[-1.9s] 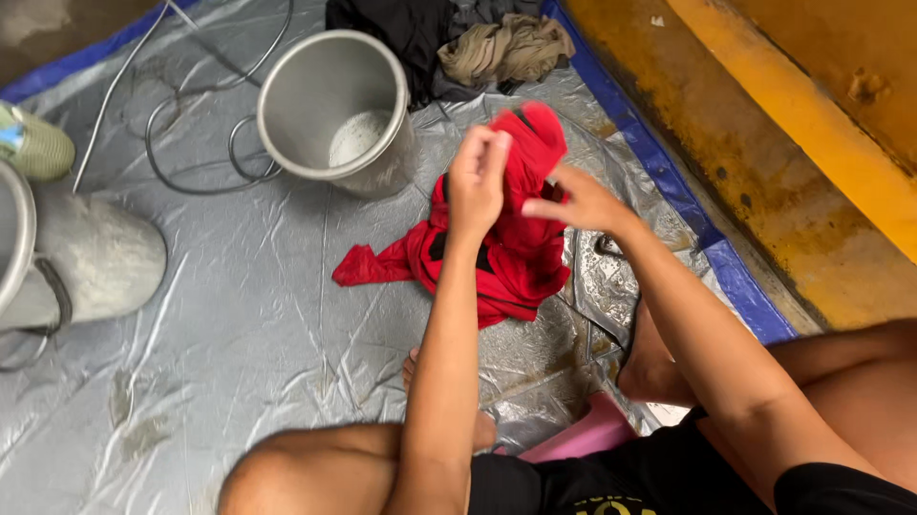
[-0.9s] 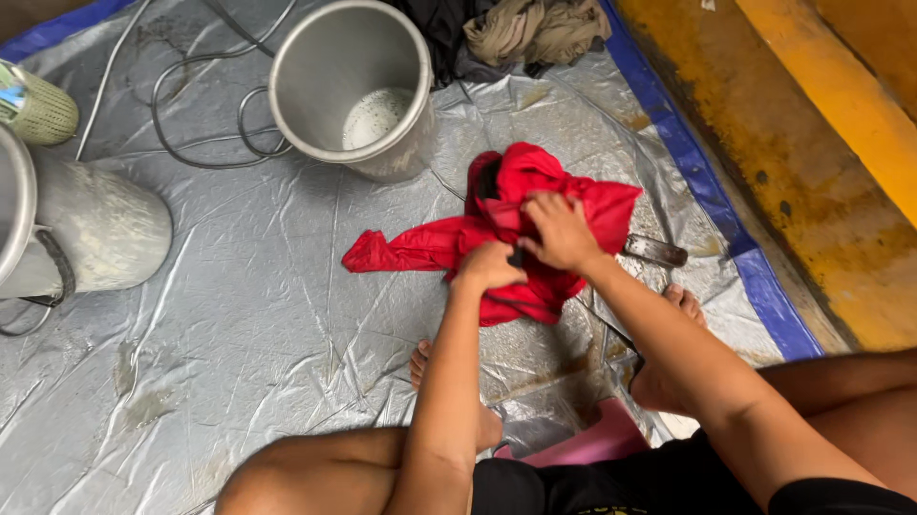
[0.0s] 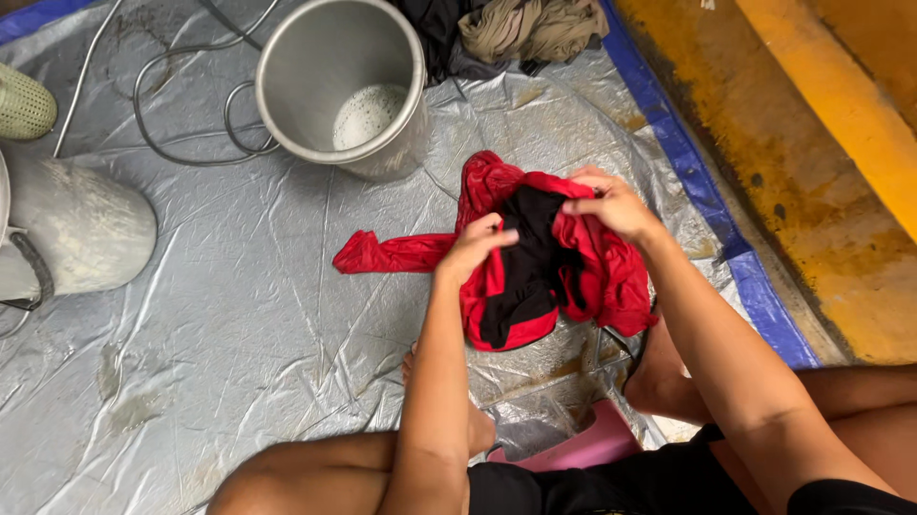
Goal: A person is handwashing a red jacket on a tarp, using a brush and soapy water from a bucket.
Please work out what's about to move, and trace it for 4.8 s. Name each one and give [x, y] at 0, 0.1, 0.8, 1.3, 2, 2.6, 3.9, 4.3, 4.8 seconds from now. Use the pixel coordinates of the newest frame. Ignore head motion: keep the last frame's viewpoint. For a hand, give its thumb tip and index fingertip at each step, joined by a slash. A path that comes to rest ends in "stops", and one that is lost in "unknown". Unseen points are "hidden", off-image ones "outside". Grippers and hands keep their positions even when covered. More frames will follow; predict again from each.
red jacket with black lining: [533, 257] [542, 251] [561, 213] [558, 244] [543, 265] [540, 284] [525, 240] [507, 230] [519, 234]
left hand: [527, 240]/[514, 238] [495, 201]/[490, 212] [500, 162]/[496, 124] [403, 155]/[460, 166] [496, 258]/[496, 256] [521, 307]/[490, 311] [495, 278]/[493, 253] [558, 271]/[537, 281] [564, 326]/[561, 312]
right hand: [557, 217]/[554, 197] [576, 191]/[587, 174] [631, 136]/[717, 64] [572, 192]/[589, 138] [548, 210]/[565, 166] [581, 322]/[588, 298] [571, 284]/[579, 237] [526, 225]/[539, 225] [570, 317]/[559, 312]

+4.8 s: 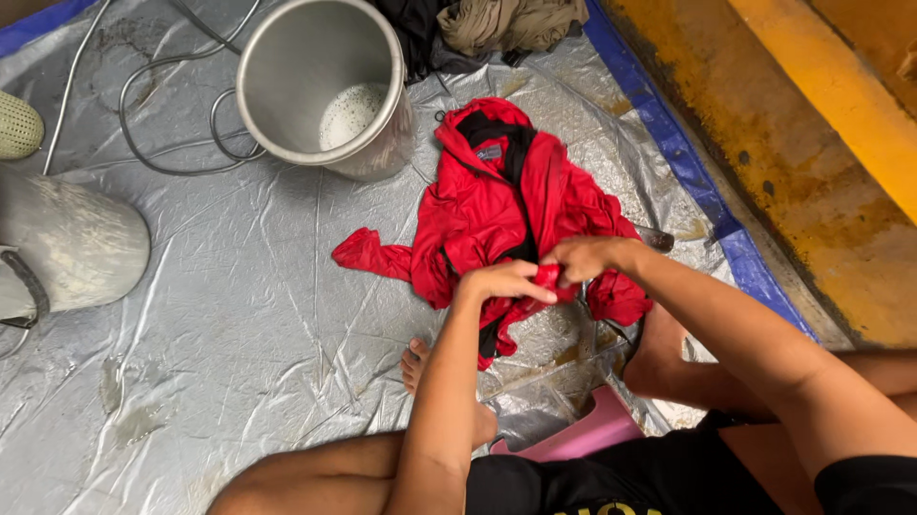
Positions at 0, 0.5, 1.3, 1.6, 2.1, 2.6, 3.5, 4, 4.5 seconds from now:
red jacket with black lining: [509, 222] [521, 229] [523, 222] [523, 239] [513, 252] [515, 267] [522, 247] [516, 247] [512, 248]
left hand: [556, 311]/[553, 297] [526, 284]/[507, 268] [520, 302]/[521, 248] [526, 334]/[519, 320] [467, 286]/[453, 247] [529, 249]/[504, 231] [453, 202]/[444, 172] [518, 226]/[509, 188] [486, 232]/[464, 186]
right hand: [562, 302]/[551, 298] [581, 224]/[561, 213] [531, 310]/[528, 290] [590, 372]/[590, 374] [546, 314]/[536, 298] [517, 184]/[541, 170] [532, 183]/[525, 159] [518, 227]/[503, 194] [521, 206]/[519, 169]

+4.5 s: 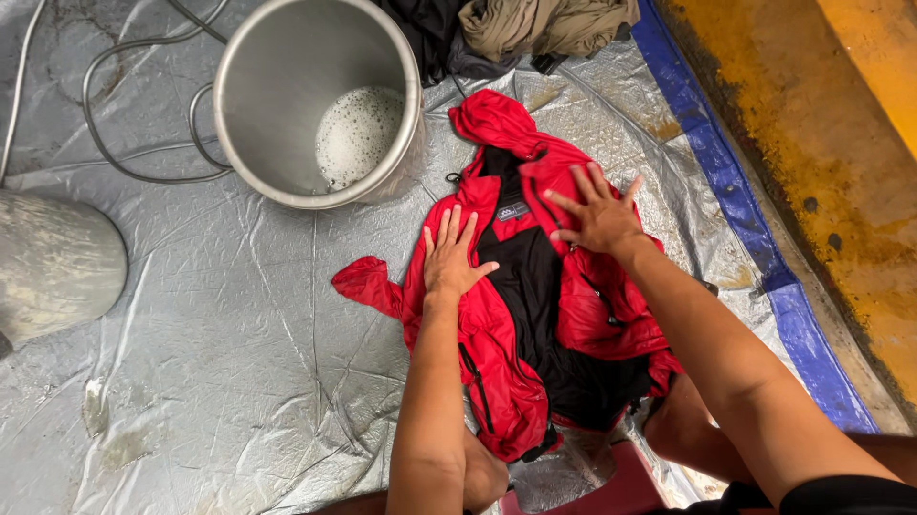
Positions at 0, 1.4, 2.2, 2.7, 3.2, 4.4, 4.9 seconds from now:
red jacket with black lining: [530, 286] [548, 302] [530, 302] [523, 296] [530, 282] [532, 307] [507, 315]
left hand: [502, 272]/[478, 216] [517, 294]/[506, 267] [498, 270]/[469, 229] [470, 266]/[462, 260] [449, 209]/[438, 204] [480, 218]/[471, 209] [448, 262]/[429, 239]
right hand: [544, 244]/[542, 198] [672, 317]/[676, 273] [533, 265]/[530, 224] [496, 172]/[495, 141] [544, 139]/[551, 127] [517, 259]/[521, 243] [404, 218]/[415, 215]

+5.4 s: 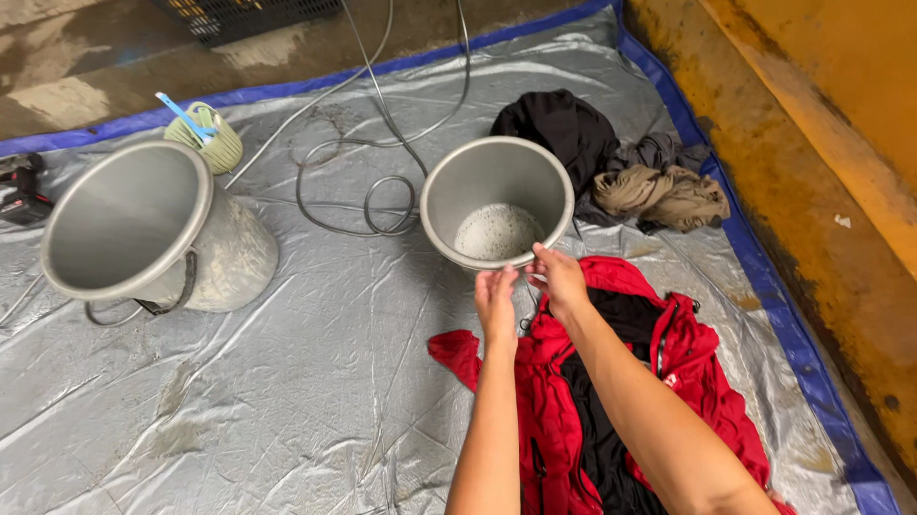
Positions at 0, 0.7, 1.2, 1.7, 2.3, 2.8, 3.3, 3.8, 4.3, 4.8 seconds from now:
dark brown scrub brush: hidden hidden [539, 275] [533, 279] [615, 291] [551, 253] [537, 301] [566, 301] [526, 292] [494, 285]
grey bucket with soapy water: [497, 206] [524, 263] [533, 264] [548, 268] [537, 243] [550, 252] [548, 255] [505, 246] [495, 239] [513, 240]
left hand: [515, 266]/[504, 266] [539, 338]/[519, 327] [546, 341]/[528, 333] [555, 341]/[541, 335] [539, 322]/[522, 312] [545, 328]/[533, 314] [541, 327]/[524, 316] [498, 316]/[478, 303] [490, 314]/[488, 308] [521, 335]/[496, 320]
right hand: [532, 244]/[532, 259] [594, 386]/[599, 347] [539, 305]/[536, 260] [529, 282]/[527, 290] [631, 294]/[614, 278] [551, 270]/[543, 238] [523, 304]/[513, 299] [572, 322]/[564, 301] [507, 266]/[514, 267] [495, 296]/[484, 286]

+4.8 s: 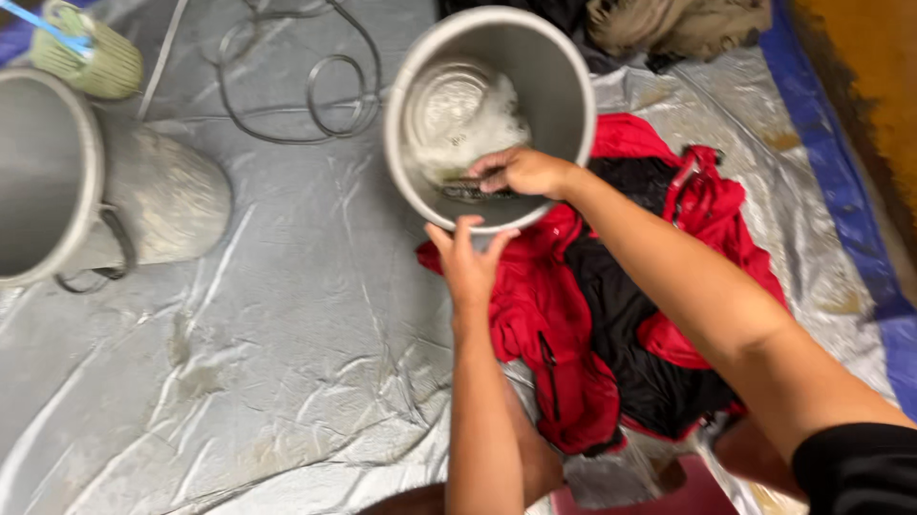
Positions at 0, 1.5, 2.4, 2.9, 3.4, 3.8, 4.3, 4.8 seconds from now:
red jacket with black lining: [616, 293] [616, 293] [628, 287] [639, 289] [625, 279] stops
dark brown scrub brush: [473, 186] [607, 114] [585, 218] [686, 178] [638, 150] [610, 202] [644, 167] [622, 169]
grey bucket with soapy water: [490, 120] [455, 80] [425, 66] stops
left hand: [514, 240]/[482, 227] [478, 191]/[438, 166] [589, 300]/[587, 288] [588, 211]/[571, 181] [613, 273]/[601, 241] [609, 274]/[598, 238] [605, 278]/[599, 243] [601, 280]/[568, 242]
right hand: [476, 199]/[462, 189] [616, 139]/[600, 110] [589, 230]/[566, 217] [671, 206]/[700, 160] [593, 213]/[584, 198] [606, 223]/[603, 226] [628, 159]/[632, 136] [599, 177]/[603, 200]

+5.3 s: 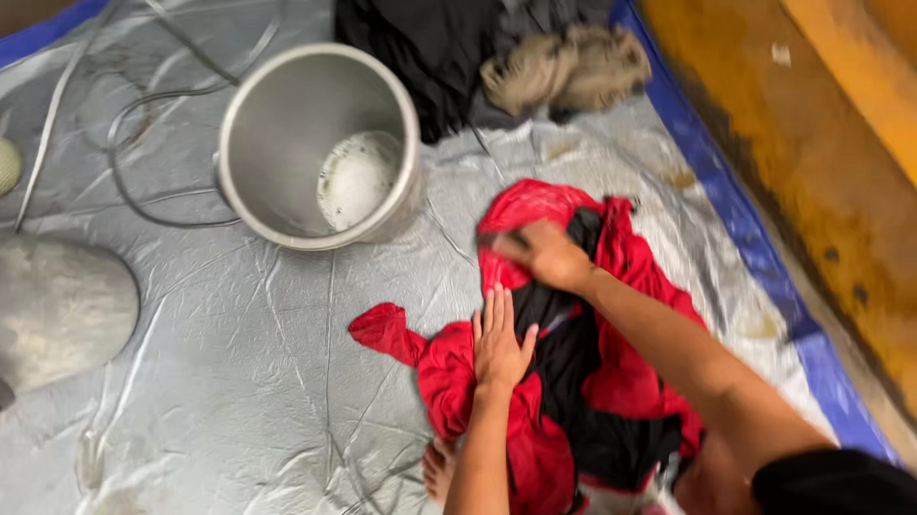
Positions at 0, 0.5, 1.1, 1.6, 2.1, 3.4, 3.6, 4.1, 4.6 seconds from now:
red jacket with black lining: [556, 343] [563, 351] [575, 346] [567, 339] [573, 337] [565, 340] [560, 342] [565, 339] [567, 346]
dark brown scrub brush: [502, 242] [522, 277] [623, 233] [631, 235] hidden [597, 212] [553, 262] [506, 290] [498, 276]
left hand: [539, 335]/[510, 298] [541, 335]/[511, 299] [557, 283]/[559, 251] [540, 246]/[531, 240] [559, 282]/[561, 267] [551, 326]/[535, 292] [549, 325]/[532, 290] [531, 337]/[504, 313] [532, 340]/[507, 314]
right hand: [496, 254]/[510, 246] [529, 311]/[505, 286] [610, 257]/[625, 223] [557, 228]/[556, 222] [592, 256]/[588, 249] [588, 232]/[577, 211] [551, 266]/[568, 290] [517, 316]/[496, 304] [494, 294]/[504, 279]

